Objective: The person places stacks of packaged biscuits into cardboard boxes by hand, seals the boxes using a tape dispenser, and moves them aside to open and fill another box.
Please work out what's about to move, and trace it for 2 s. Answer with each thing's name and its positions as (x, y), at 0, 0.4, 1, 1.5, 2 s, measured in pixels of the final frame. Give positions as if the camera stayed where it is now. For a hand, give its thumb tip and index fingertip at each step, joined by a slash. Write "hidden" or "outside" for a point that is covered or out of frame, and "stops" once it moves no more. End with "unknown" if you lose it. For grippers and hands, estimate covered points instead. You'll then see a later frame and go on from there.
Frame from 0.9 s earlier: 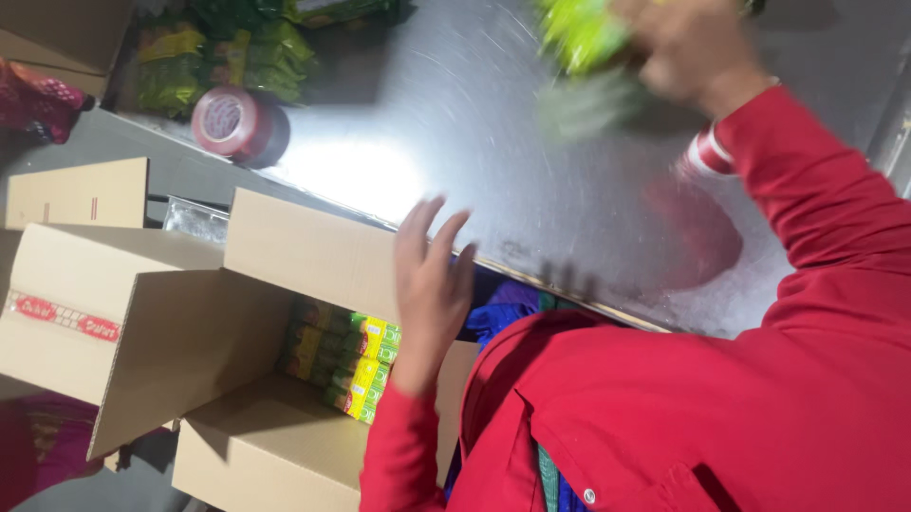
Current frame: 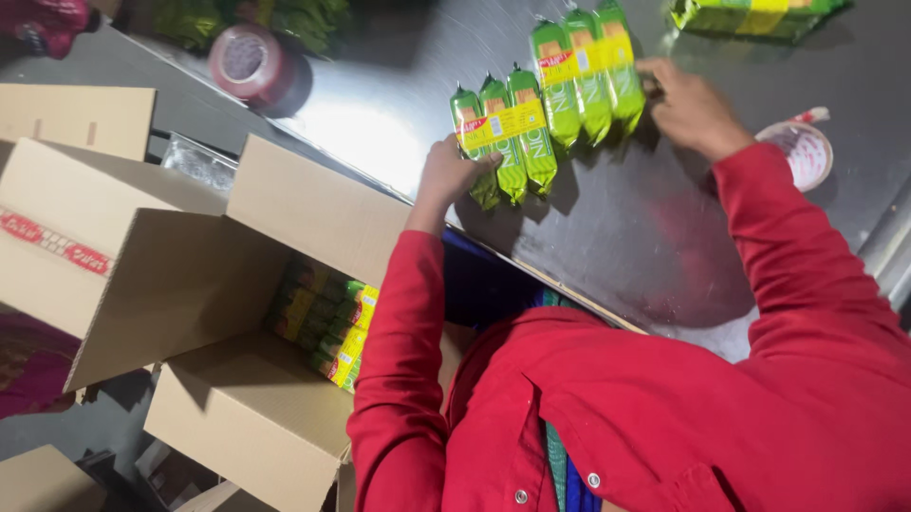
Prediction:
stack of green biscuit packs: (545, 107) (516, 113) (186, 405) (290, 346) (240, 358)
left hand: (496, 162)/(476, 151) (477, 167)/(440, 128) (227, 438)/(146, 471) (313, 344)/(289, 336) (317, 346)/(296, 333)
right hand: (656, 104)/(642, 66) (568, 99)/(616, 13) (285, 329)/(282, 273) (356, 344)/(359, 331) (296, 362)/(255, 352)

